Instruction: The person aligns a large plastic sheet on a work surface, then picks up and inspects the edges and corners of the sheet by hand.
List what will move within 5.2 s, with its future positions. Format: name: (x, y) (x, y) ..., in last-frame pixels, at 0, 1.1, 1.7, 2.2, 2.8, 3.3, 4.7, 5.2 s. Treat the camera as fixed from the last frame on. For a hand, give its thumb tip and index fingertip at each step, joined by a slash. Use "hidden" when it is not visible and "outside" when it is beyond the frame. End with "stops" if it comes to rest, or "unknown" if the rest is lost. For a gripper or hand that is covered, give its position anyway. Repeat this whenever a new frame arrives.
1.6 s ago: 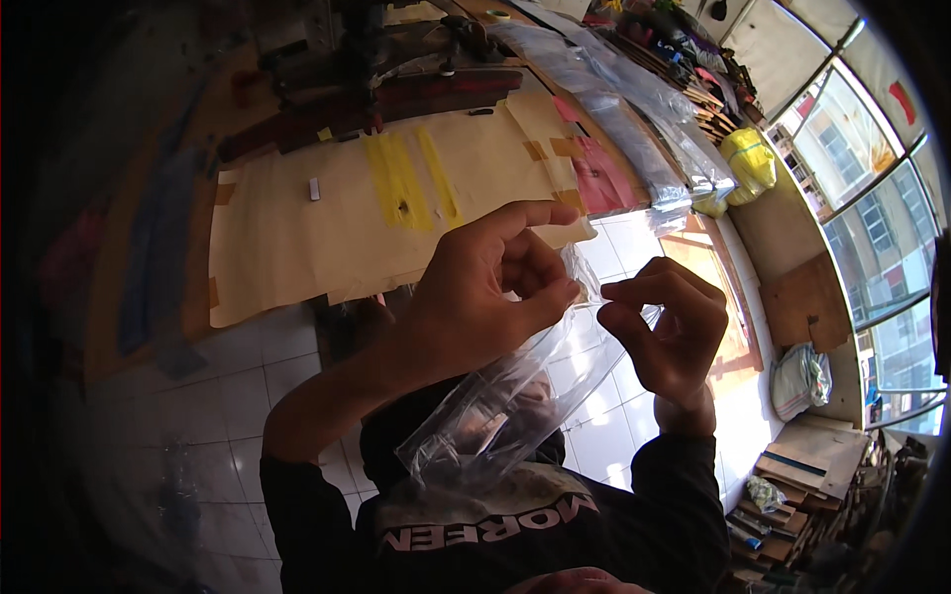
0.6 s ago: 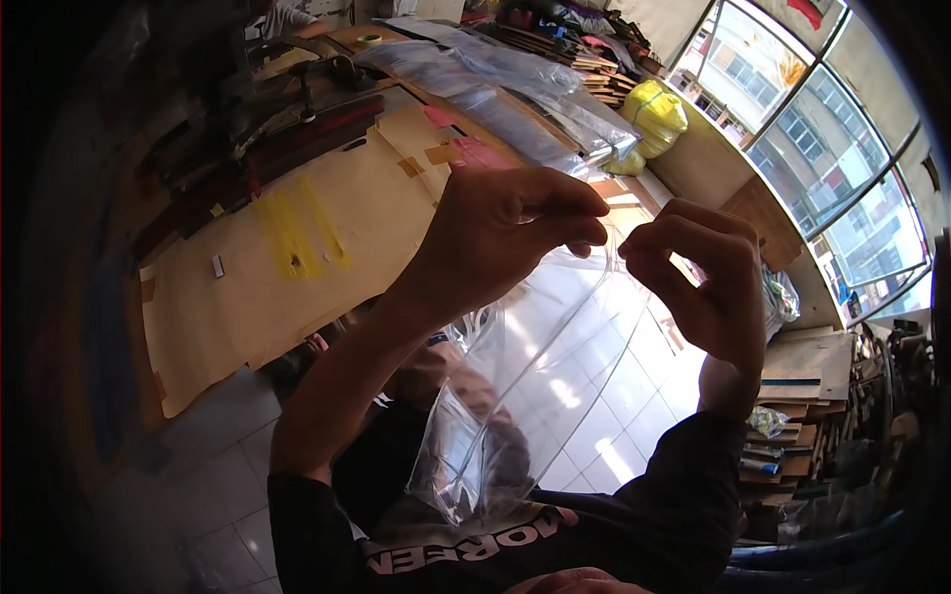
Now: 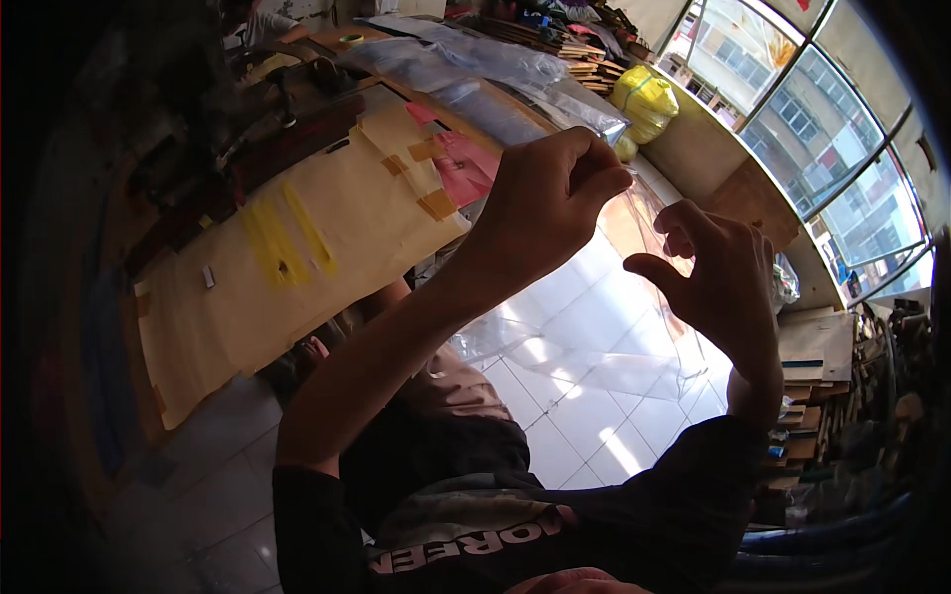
clear plastic bag: (594, 304) (474, 365) (573, 315) (556, 322) (546, 309) (513, 320) (582, 319) (571, 312)
left hand: (625, 174)/(608, 167) (545, 249)/(545, 234) (644, 407)/(649, 318) (583, 485)/(610, 459) (517, 275)/(530, 239) (509, 336)/(509, 292) (458, 214)/(469, 170) (437, 204)/(467, 188)
right hand: (640, 245)/(673, 239) (601, 309)/(593, 294) (537, 255)/(534, 247) (593, 230)/(569, 213) (605, 269)/(588, 255) (549, 316)/(527, 316) (595, 261)/(526, 168) (589, 224)/(507, 167)

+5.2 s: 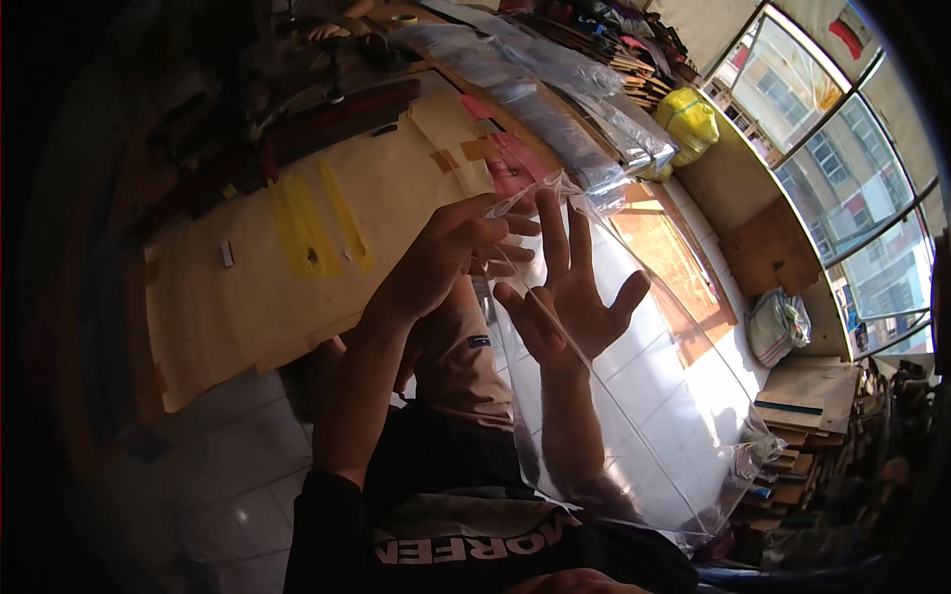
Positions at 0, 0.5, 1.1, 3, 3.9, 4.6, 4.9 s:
clear plastic bag: (624, 356) (631, 352) (600, 324) (558, 223) (610, 253) (632, 338) (557, 348)
left hand: (500, 221)/(530, 206) (476, 191)/(517, 170) (541, 160)/(545, 152) outside (622, 42)/(618, 58) (537, 232)/(534, 178) (456, 267)/(456, 217)
right hand: (654, 269)/(581, 194) (653, 256)/(599, 190) (618, 316)/(580, 270) (564, 428)/(565, 414) (794, 81)/(780, 100) (631, 288)/(638, 296) (576, 339)/(577, 345)

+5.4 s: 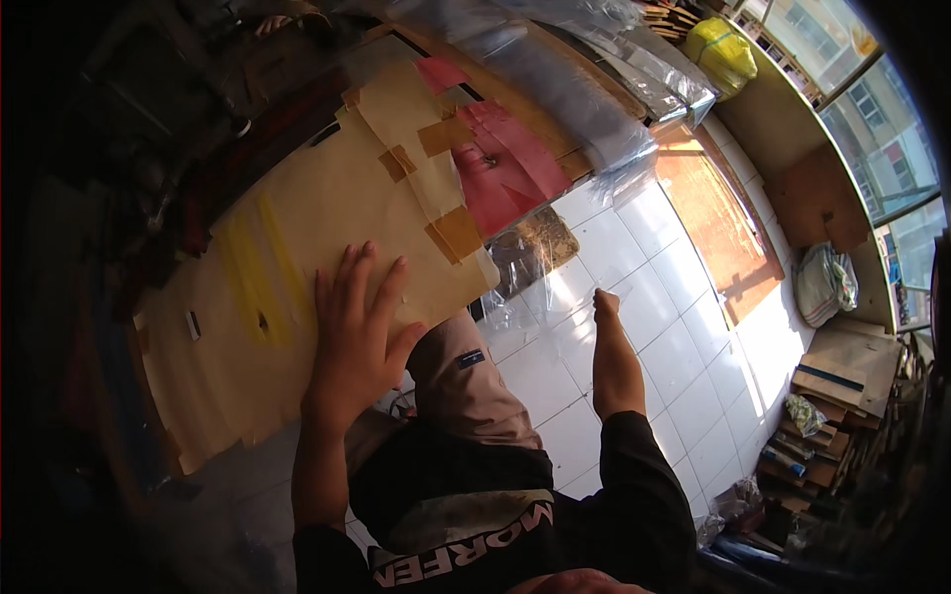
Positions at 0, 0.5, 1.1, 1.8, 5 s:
large clear plastic sheet: hidden hidden (537, 30) (505, 34) (299, 580)
right hand: (564, 283)/(565, 289) (614, 83)/(615, 76) (594, 69)/(598, 67) outside unknown

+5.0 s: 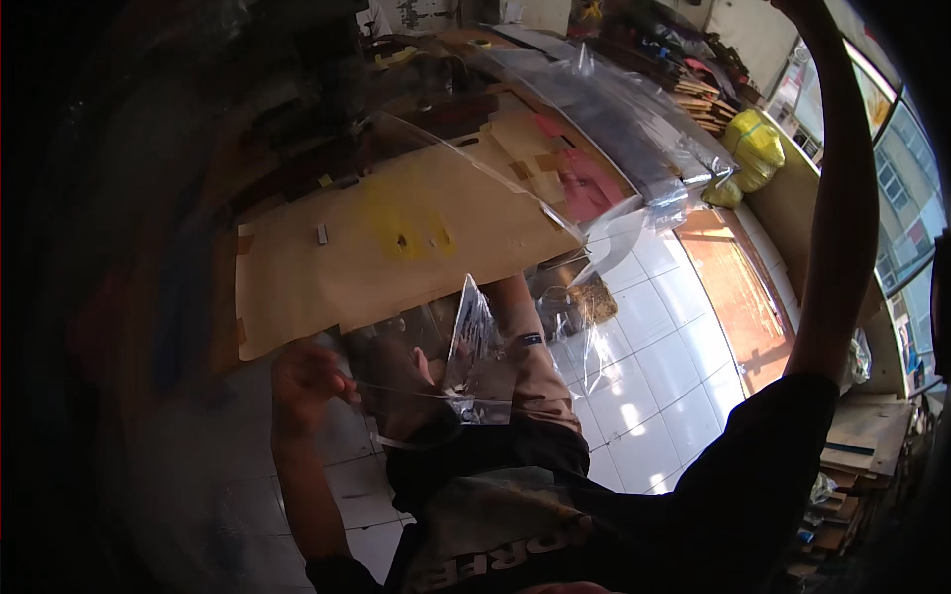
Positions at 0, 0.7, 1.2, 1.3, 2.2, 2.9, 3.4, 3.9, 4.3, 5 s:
large clear plastic sheet: (513, 252) (566, 170) (569, 262) (572, 282) (562, 309) (455, 310) (409, 327) (433, 308) (433, 319) (469, 279)
left hand: (340, 373)/(331, 345) (457, 251)/(382, 146) (468, 249)/(484, 229) (485, 280)/(506, 266) (564, 498)/(596, 470) (440, 292)/(433, 214) (361, 296)/(355, 242) (343, 267)/(333, 257) (383, 247)/(393, 233) (440, 214)/(484, 195)

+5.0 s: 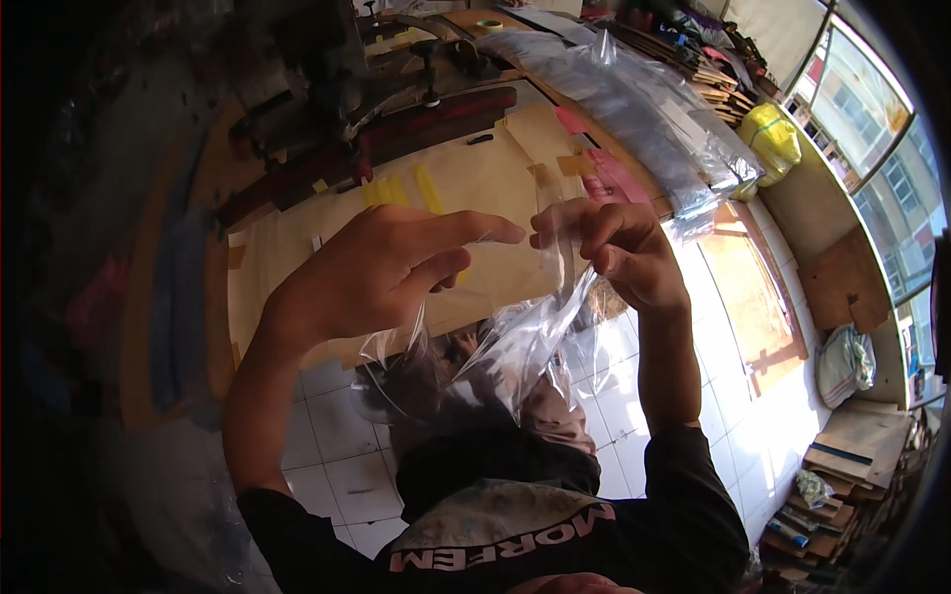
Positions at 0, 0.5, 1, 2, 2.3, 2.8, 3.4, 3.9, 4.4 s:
large clear plastic sheet: (490, 342) (479, 350) (463, 345) (493, 300) (479, 303) (523, 375) (438, 394) (384, 356) (382, 299)
left hand: (455, 260)/(510, 238) (443, 269)/(485, 254) (432, 260)/(452, 271) (384, 371)/(395, 306) (401, 330)/(388, 263) (456, 359)/(478, 296) (260, 370)/(255, 369) (236, 303)/(245, 310) (260, 291)/(264, 295)
right hand: (598, 265)/(582, 253) (554, 247)/(540, 242) (541, 301)/(527, 279) (607, 188)/(603, 168) (628, 185)/(607, 157) (831, 248)/(766, 154) (807, 182)/(799, 146) (569, 152)/(548, 159) (510, 191)/(501, 199)

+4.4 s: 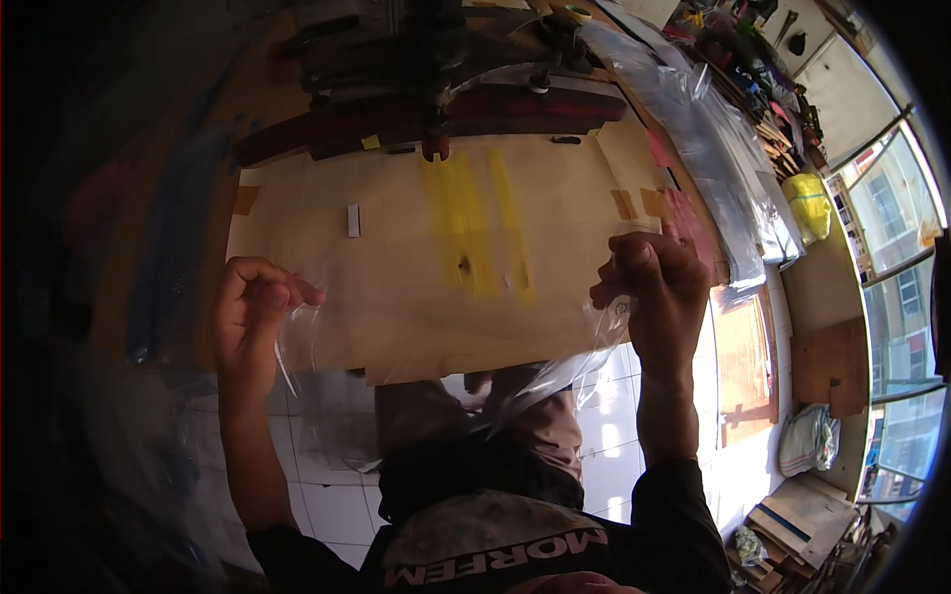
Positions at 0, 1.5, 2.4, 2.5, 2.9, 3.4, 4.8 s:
large clear plastic sheet: (453, 334) (443, 345) (443, 343) (440, 341) (465, 352) (456, 338) (465, 332)
left hand: (280, 279)/(283, 281) (337, 293)/(352, 277) (320, 280)/(326, 249) (313, 277)/(316, 234) (349, 269)/(365, 265) (329, 280)/(347, 261) (262, 297)/(290, 274)
right hand: (630, 243)/(612, 243) (714, 236)/(689, 234) (731, 238)/(705, 233) (726, 230)/(700, 225) (734, 232)/(708, 224) (708, 224)/(685, 224) (678, 227)/(661, 212)

